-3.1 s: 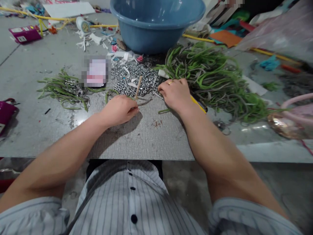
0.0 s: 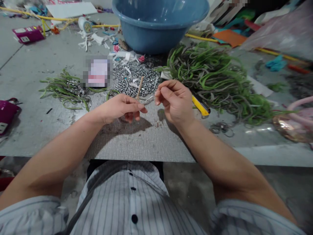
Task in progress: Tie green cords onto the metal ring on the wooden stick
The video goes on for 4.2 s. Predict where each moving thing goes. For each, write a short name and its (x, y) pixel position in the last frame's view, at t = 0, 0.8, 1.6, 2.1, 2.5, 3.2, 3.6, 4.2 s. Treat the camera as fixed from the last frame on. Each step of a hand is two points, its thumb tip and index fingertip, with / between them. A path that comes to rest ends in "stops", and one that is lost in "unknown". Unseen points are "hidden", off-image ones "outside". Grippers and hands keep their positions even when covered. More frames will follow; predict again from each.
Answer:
thin metal wire: (155, 97) (153, 100) (150, 100) (196, 108) (172, 93) (175, 89) (173, 89) (152, 100)
left hand: (145, 106)/(144, 115) (143, 116)/(141, 118) (139, 86)/(136, 98) (143, 103)/(147, 106) (145, 104)/(144, 111) (142, 112)/(139, 117) (141, 113)/(138, 117) (145, 119)/(146, 120)
right hand: (160, 88)/(157, 89) (164, 86)/(161, 88) (154, 97)/(153, 96) (141, 112)/(140, 116) (145, 102)/(147, 106) (141, 106)/(145, 109) (140, 108)/(144, 110) (151, 100)/(150, 100)

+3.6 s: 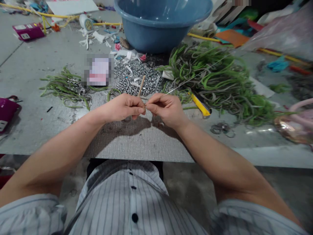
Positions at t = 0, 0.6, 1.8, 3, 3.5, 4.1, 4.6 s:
thin metal wire: (176, 88) (154, 99) (150, 98) (167, 87) (154, 103) (153, 95) (139, 100)
left hand: (143, 112)/(140, 116) (146, 118)/(147, 119) (135, 90)/(148, 73) (146, 109)/(146, 114) (148, 113)/(146, 117) (153, 99)/(152, 104) (140, 83)/(147, 84)
right hand: (142, 107)/(146, 109) (154, 99)/(152, 99) (148, 102)/(144, 101) (146, 99)/(147, 103) (158, 90)/(159, 94) (157, 90)/(152, 91) (141, 113)/(139, 114)

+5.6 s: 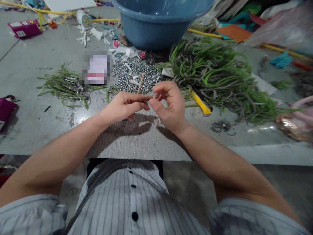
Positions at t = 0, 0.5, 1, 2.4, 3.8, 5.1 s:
thin metal wire: (149, 101) (151, 101) (151, 106) (148, 101) (144, 103) (145, 107)
left hand: (143, 106)/(154, 103) (150, 109)/(151, 114) (147, 111)/(148, 118) (152, 101)/(150, 107) (142, 101)/(139, 107) (151, 96)/(142, 108)
right hand: (149, 101)/(152, 95) (157, 90)/(145, 101) (148, 95)/(142, 99) (149, 95)/(145, 102) (143, 104)/(147, 107) (146, 106)/(146, 106)

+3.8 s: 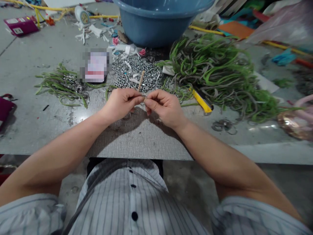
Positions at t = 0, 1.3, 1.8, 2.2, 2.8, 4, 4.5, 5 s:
thin metal wire: (145, 101) (145, 106) (146, 109) (147, 110) stops
left hand: (142, 99)/(139, 105) (152, 94)/(142, 107) (158, 101)/(143, 112) (159, 106)/(144, 114) (159, 109)/(146, 119) (158, 112)/(146, 118) (155, 113)/(142, 118) (156, 108)/(146, 116)
right hand: (143, 102)/(147, 105) (146, 104)/(146, 105) (148, 108)/(149, 108) (153, 103)/(150, 112) (148, 104)/(147, 111) (150, 103)/(148, 114) (148, 105)/(146, 116) (145, 100)/(147, 115)

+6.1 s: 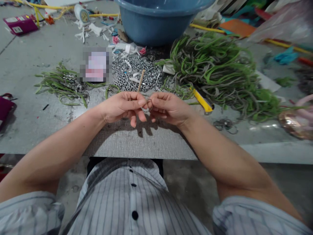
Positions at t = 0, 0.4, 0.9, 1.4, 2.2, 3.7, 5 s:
left hand: (153, 104)/(143, 108) (142, 105)/(134, 111) (138, 108)/(132, 113) (141, 110)/(138, 114) (148, 97)/(143, 109) (147, 97)/(146, 108) (139, 106)/(135, 112)
right hand: (152, 100)/(150, 108) (140, 118)/(143, 110) (143, 111)/(145, 114) (145, 112)/(147, 114) (148, 96)/(149, 108) (153, 106)/(149, 111) (143, 109)/(145, 112)

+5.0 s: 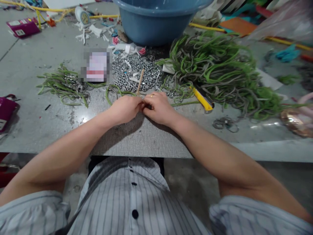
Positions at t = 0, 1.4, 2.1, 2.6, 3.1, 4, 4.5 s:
thin metal wire: hidden (141, 104) (139, 102) (141, 100) (145, 97) hidden hidden
left hand: (139, 105)/(135, 112) (135, 106)/(134, 108) (134, 103)/(133, 105) (147, 94)/(140, 105) (152, 90)/(141, 108) (157, 95)/(142, 113) (157, 92)/(144, 111)
right hand: (143, 108)/(145, 111) (145, 106)/(141, 108) (142, 105)/(137, 106) (136, 104)/(142, 101) (147, 94)/(144, 107) (149, 98)/(150, 110) (147, 94)/(149, 110)

